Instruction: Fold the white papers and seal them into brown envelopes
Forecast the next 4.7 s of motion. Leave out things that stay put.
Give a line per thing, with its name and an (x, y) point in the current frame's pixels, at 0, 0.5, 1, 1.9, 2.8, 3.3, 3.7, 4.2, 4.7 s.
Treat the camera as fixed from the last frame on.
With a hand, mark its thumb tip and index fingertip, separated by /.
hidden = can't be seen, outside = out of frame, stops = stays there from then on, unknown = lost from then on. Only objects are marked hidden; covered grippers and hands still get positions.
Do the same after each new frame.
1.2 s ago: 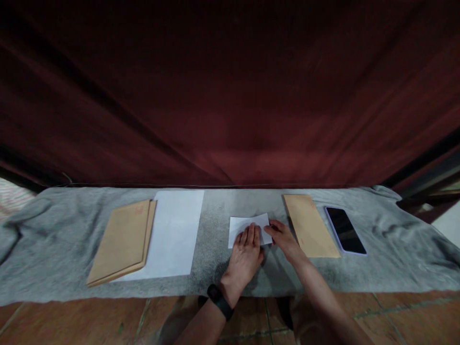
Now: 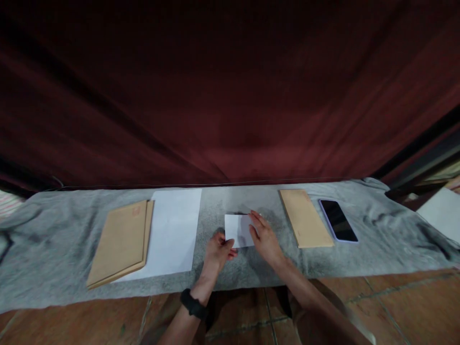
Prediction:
left hand: (236, 238)/(229, 242) (227, 241)/(222, 237) (257, 241)/(245, 223) (240, 240)/(235, 224) (246, 266)/(240, 241) (251, 271)/(249, 251) (253, 269)/(250, 249) (250, 273)/(245, 251) (114, 262)/(90, 259)
right hand: (252, 228)/(247, 214) (249, 237)/(247, 223) (254, 239)/(248, 224) (265, 235)/(262, 220) (259, 257)/(259, 235) (256, 263)/(253, 244) (257, 241)/(254, 227) (253, 259)/(248, 243) (254, 263)/(252, 241)

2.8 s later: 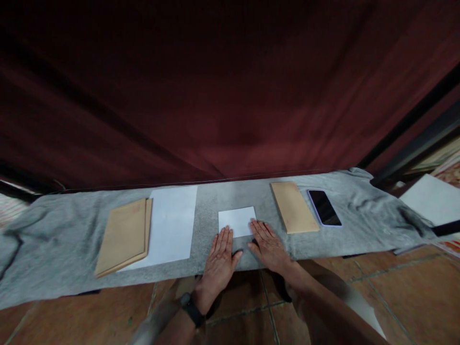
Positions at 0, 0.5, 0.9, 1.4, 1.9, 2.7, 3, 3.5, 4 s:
brown envelope with red stamp mark: (124, 235) (124, 235) (124, 235) (124, 235) (124, 235) (132, 231) (120, 232) (144, 249) (155, 299)
left hand: (239, 253)/(233, 230) (243, 256)/(242, 239) (246, 254)/(243, 238) (243, 258)/(238, 240) (118, 254)/(95, 252) (115, 253)/(110, 254) (97, 251)/(100, 250) (172, 280)/(161, 291) (123, 317)/(148, 288)
right hand: (251, 243)/(251, 225) (248, 249)/(245, 233) (249, 230)/(247, 218) (246, 246)/(241, 232) (247, 249)/(245, 231) (248, 249)/(246, 230) (249, 247)/(247, 229) (204, 266)/(208, 244) (201, 342)/(206, 317)

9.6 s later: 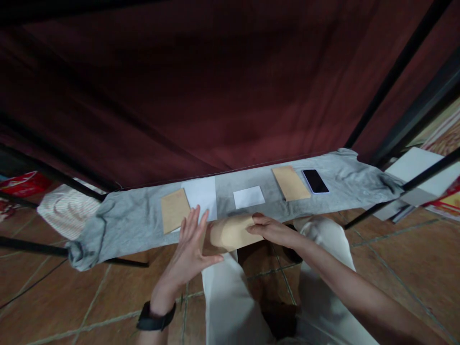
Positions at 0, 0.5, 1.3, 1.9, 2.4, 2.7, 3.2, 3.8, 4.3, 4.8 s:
brown envelope with red stamp mark: (227, 226) (229, 223) (223, 206) (221, 209) (220, 208) (219, 208) (220, 208) (222, 208) (226, 209) (226, 208)
left hand: (223, 259)/(207, 214) (235, 243)/(228, 206) (226, 217)/(227, 193) (225, 218)/(227, 194) (226, 217)/(225, 192) (226, 217)/(224, 193) (226, 217)/(224, 194) (227, 219)/(226, 193) (230, 221)/(232, 195) (231, 221)/(230, 194)

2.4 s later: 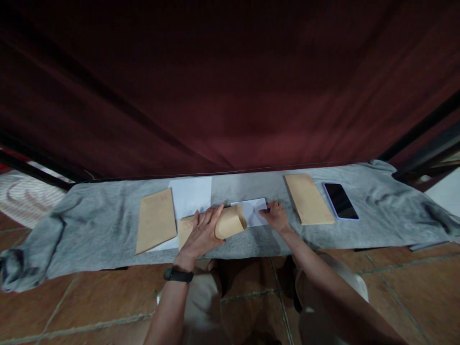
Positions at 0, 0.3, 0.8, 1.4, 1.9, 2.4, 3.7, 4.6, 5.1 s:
folded white paper: (250, 213) (250, 214) (259, 210) (263, 216) (264, 213) (258, 220) (260, 221) (262, 220) (263, 219)
brown envelope with red stamp mark: (213, 226) (212, 227) (213, 227) (216, 226) (221, 228) (221, 227) (235, 225) (244, 210) (249, 202)
left hand: (221, 239)/(223, 206) (220, 239)/(221, 208) (220, 239)/(221, 208) (221, 240)/(223, 206) (226, 245)/(231, 210) (226, 244)/(229, 208) (237, 242)/(246, 209) (240, 223)/(227, 208) (254, 231)/(239, 213)
right hand: (263, 212)/(268, 208) (261, 213)/(267, 208) (272, 208)/(270, 204) (279, 204)/(273, 203) (280, 204)/(273, 202) (276, 215)/(268, 210) (263, 227)/(259, 224) unknown

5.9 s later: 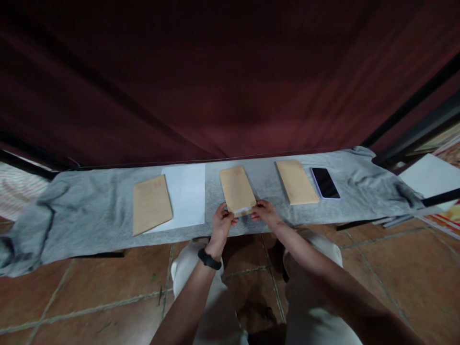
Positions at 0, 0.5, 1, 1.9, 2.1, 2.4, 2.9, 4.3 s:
brown envelope with red stamp mark: (237, 190) (238, 191) (238, 190) (239, 176) (239, 190) stops
left hand: (236, 215)/(229, 203) (237, 208)/(231, 203) (234, 198)/(230, 201) (236, 194)/(234, 192) (234, 197)/(230, 193) (238, 214)/(227, 196) (235, 219)/(236, 206) (237, 220)/(240, 211)
right hand: (252, 209)/(253, 207) (252, 206)/(253, 209) (252, 199)/(249, 198) (253, 194)/(251, 194) (253, 195)/(251, 195) (250, 210)/(249, 196) (253, 214)/(246, 203) (254, 217)/(246, 210)

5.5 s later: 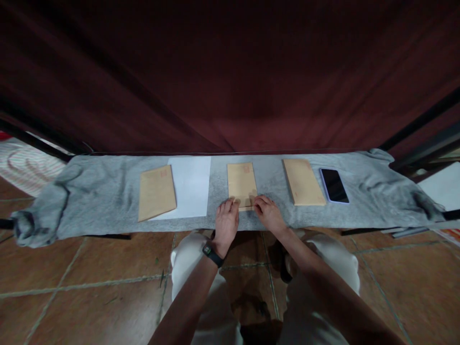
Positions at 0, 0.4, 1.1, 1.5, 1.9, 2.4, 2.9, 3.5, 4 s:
brown envelope with red stamp mark: (242, 186) (242, 187) (242, 187) (242, 187) (242, 187) (242, 187) (242, 187) (242, 186) (252, 180)
left hand: (236, 212)/(242, 205) (255, 229)/(255, 213) (250, 229)/(251, 215) (252, 231)/(249, 213) (247, 229)/(243, 212) (241, 226)/(242, 211) (244, 225)/(237, 211) (236, 206)/(231, 199) (263, 201)/(253, 188)
right hand: (256, 207)/(253, 207) (255, 207)/(253, 207) (248, 220)/(244, 208) (250, 222)/(247, 209) (254, 222)/(251, 208) (241, 223)/(239, 208) (252, 222)/(251, 208) (253, 220)/(250, 207) (261, 207)/(257, 206)

